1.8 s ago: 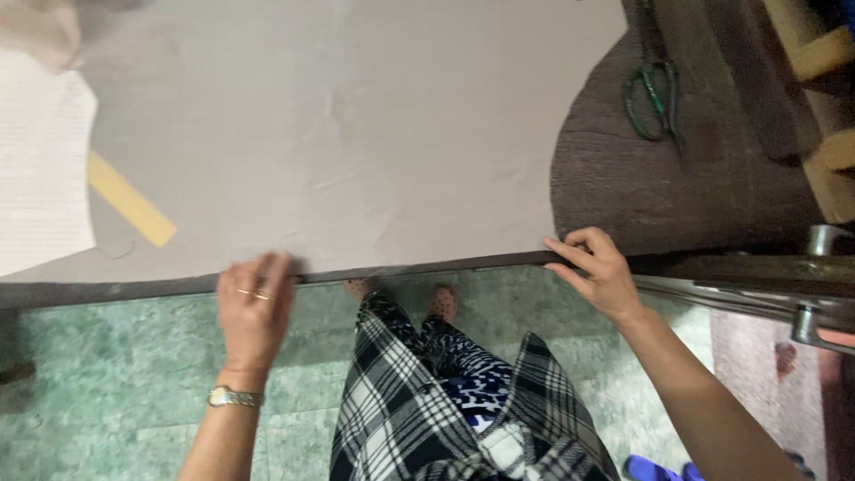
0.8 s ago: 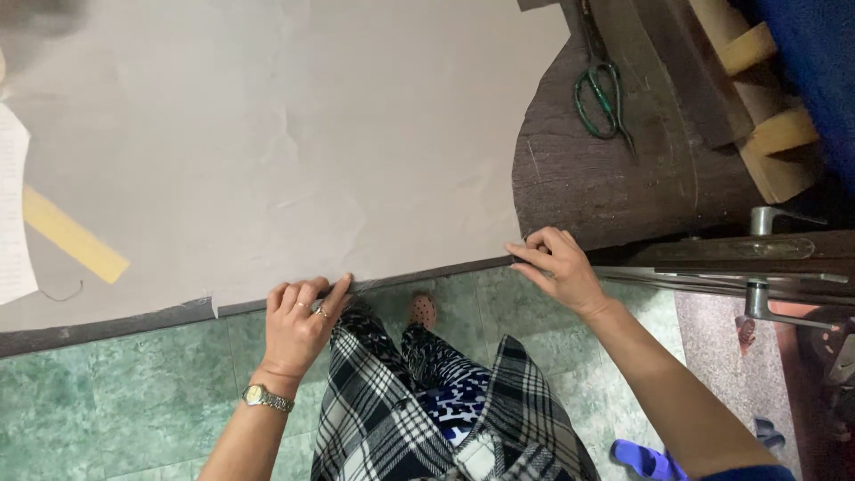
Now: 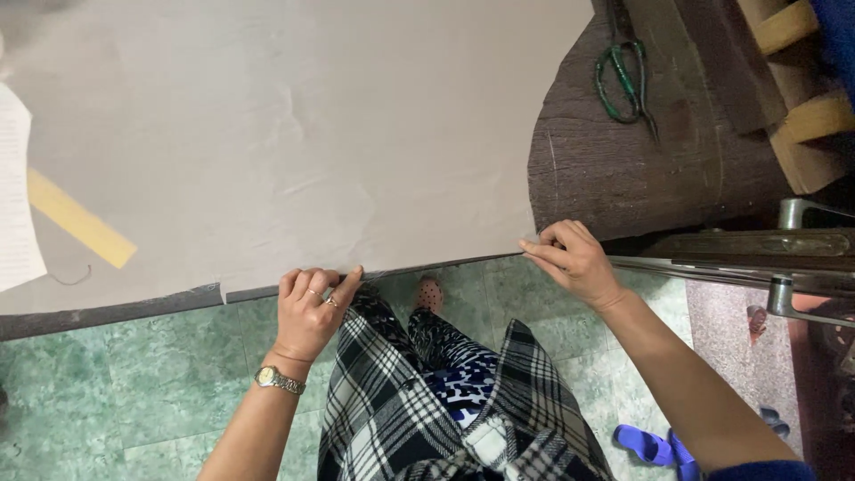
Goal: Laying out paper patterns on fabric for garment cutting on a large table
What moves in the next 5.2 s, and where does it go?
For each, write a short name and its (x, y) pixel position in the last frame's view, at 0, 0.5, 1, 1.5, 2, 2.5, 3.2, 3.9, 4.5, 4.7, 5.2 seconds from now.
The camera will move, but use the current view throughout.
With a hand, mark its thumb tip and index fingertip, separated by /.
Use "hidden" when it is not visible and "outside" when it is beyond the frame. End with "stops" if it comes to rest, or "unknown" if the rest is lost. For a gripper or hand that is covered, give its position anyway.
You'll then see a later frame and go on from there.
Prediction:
sheer beige fabric: (307, 120) (308, 126) (309, 124) (309, 126) (309, 127) (308, 128) (300, 134) (297, 128) stops
left hand: (354, 282)/(360, 275) (352, 282)/(360, 281) (353, 284)/(359, 279) (354, 282)/(361, 277) (354, 282)/(359, 280) (353, 281)/(357, 279) (316, 290)/(322, 281) (273, 289)/(285, 284) (262, 294)/(266, 283) (218, 303)/(216, 291) (216, 301)/(225, 293)
right hand: (528, 252)/(524, 248) (528, 250)/(526, 248) (529, 249)/(525, 242) (524, 253)/(518, 250) (524, 253)/(518, 253) (481, 266)/(476, 255) (392, 274)/(385, 271) stops

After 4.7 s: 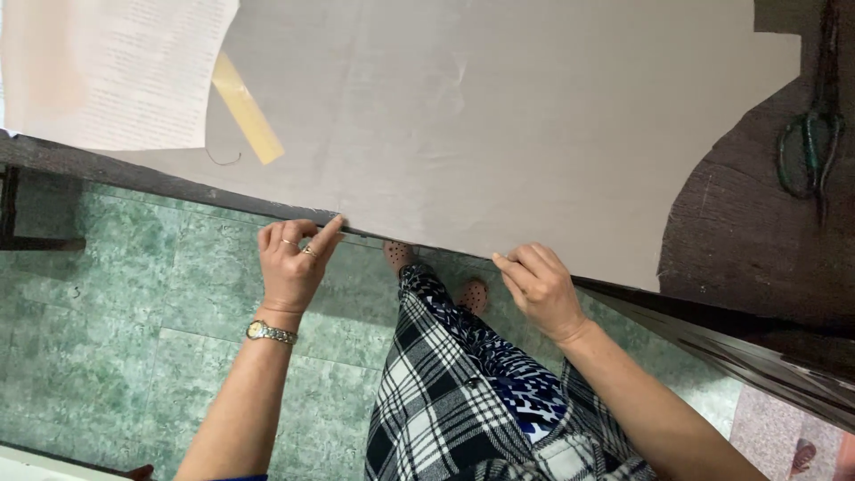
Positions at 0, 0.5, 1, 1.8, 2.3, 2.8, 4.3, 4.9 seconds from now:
left hand: (335, 233)/(340, 221) (332, 231)/(344, 226) (331, 232)/(342, 229) (268, 190)/(256, 164) (269, 195)/(238, 164) (286, 203)/(257, 170) (370, 239)/(377, 226) (384, 243)/(393, 235)
right hand: (501, 264)/(495, 260) (500, 266)/(495, 263) (501, 267)/(494, 262) (497, 269)/(492, 266) (495, 269)/(493, 267) (494, 269)/(493, 270) (672, 290)/(670, 278) (646, 299)/(651, 283)

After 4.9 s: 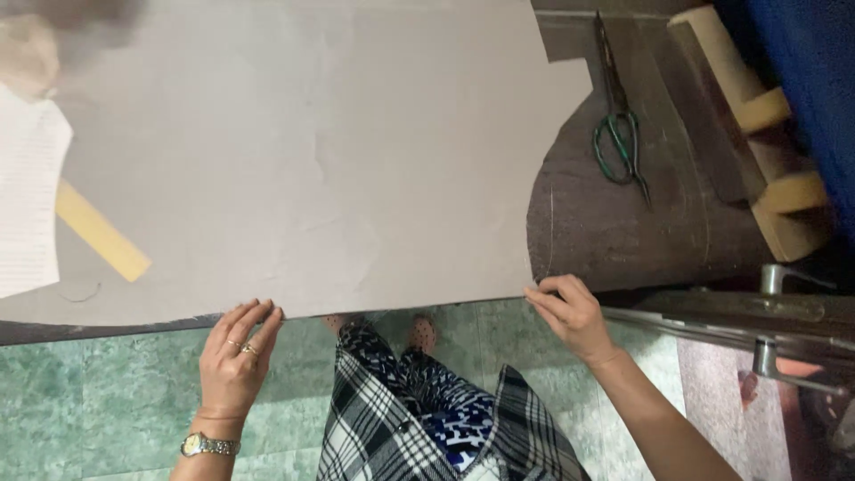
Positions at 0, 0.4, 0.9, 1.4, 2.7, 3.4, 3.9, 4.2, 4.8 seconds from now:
sheer beige fabric: (334, 154) (335, 143) (335, 143) (330, 137) (338, 142) (341, 142) (334, 140) (339, 141) (308, 160)
left hand: (275, 321)/(281, 310) (199, 333)/(174, 312) (147, 352)/(80, 346) (270, 242)/(196, 245) (251, 225)/(178, 231) (255, 225)/(181, 230) (258, 226)/(185, 231) (258, 227)/(191, 238) (229, 240)/(181, 212)
right hand: (533, 299)/(527, 286) (529, 250)/(523, 238) (378, 126)/(366, 117) outside outside outside outside outside (600, 137)/(589, 133)

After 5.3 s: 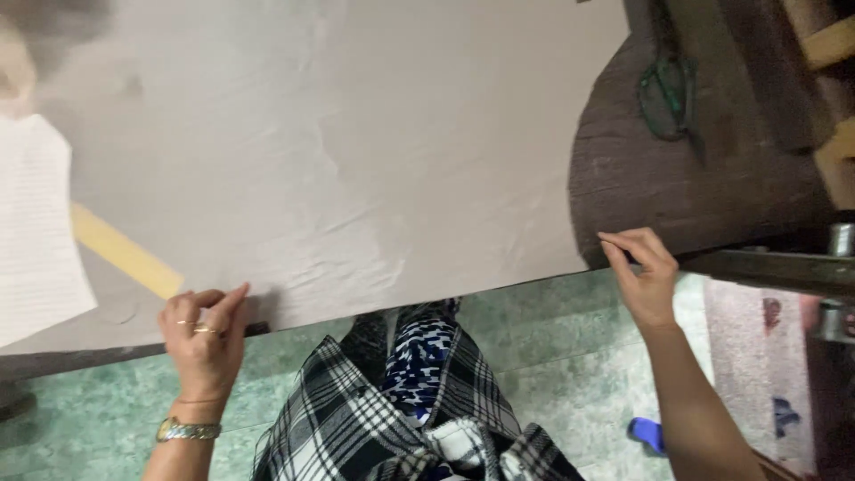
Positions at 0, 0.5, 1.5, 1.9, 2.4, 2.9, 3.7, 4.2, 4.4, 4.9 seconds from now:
sheer beige fabric: (327, 147) (353, 135) (346, 123) (350, 123) (353, 120) (357, 125) (362, 128) (362, 134) (365, 131) (371, 135)
left hand: (244, 297)/(243, 287) (317, 334)/(315, 319) (307, 311)/(321, 308) (314, 311)/(325, 308) (320, 316)/(330, 310) (322, 320)/(330, 313) (303, 330)/(309, 320) (310, 327)/(319, 322) (308, 328)/(318, 322) (304, 333)/(309, 323)
right hand: (607, 243)/(602, 235) (621, 241)/(619, 233) (600, 243)/(594, 235) (602, 244)/(595, 238) (618, 248)/(616, 234) (616, 245)/(612, 235) (536, 266)/(531, 260) (414, 303)/(408, 298) (416, 302)/(410, 299) (413, 308)/(402, 300)

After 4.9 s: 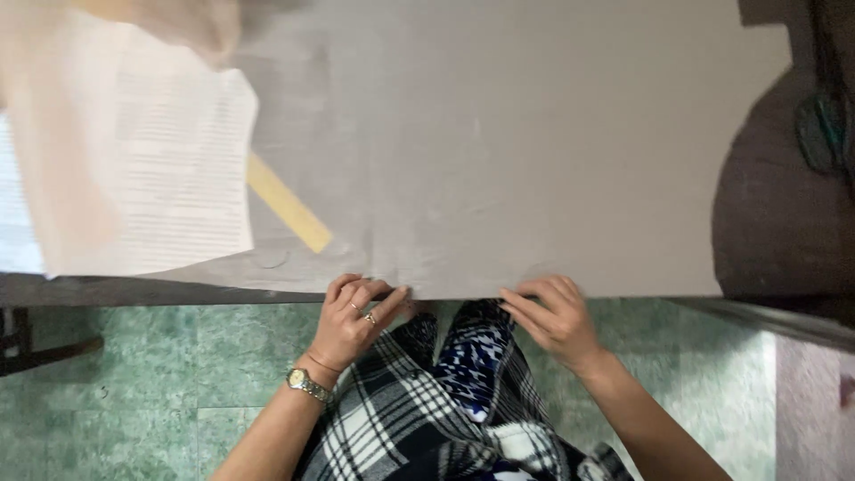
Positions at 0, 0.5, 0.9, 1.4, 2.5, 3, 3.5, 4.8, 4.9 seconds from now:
sheer beige fabric: (481, 134) (476, 112) stops
yellow ruler: (255, 171) (255, 171) (255, 171) (255, 171) (209, 125) (173, 95) (185, 132) stops
brown and white slashed paper pattern: (120, 160) (120, 160) (120, 160) (148, 179) (72, 149) outside outside (562, 74) (583, 37)
left hand: (398, 301)/(407, 293) (12, 281)/outside outside outside outside unknown
right hand: (508, 303)/(501, 292) (459, 241)/(451, 232) (397, 205)/(385, 202) (322, 180)/(318, 184) (231, 187)/(242, 173) (234, 189)/(239, 178) outside outside outside

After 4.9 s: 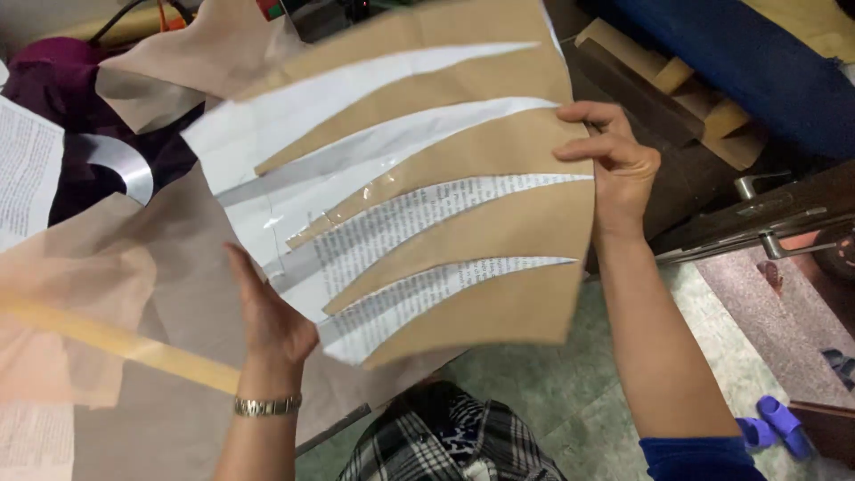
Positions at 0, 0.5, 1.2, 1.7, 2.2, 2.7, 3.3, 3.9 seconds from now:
brown and white slashed paper pattern: (407, 187) (430, 224) (443, 182) (401, 257) (406, 270) (409, 268) stops
left hand: (216, 242)/(300, 207) (358, 250)/(329, 221) (431, 282)/(428, 286) (399, 335)/(390, 337) (399, 354)/(397, 351) (397, 347)/(395, 351) (395, 343)/(392, 348) (392, 342)/(389, 348)
right hand: (552, 145)/(556, 151) (583, 111)/(544, 117) (534, 141)/(534, 136) (474, 195)/(474, 189) (466, 199)/(467, 201) stops

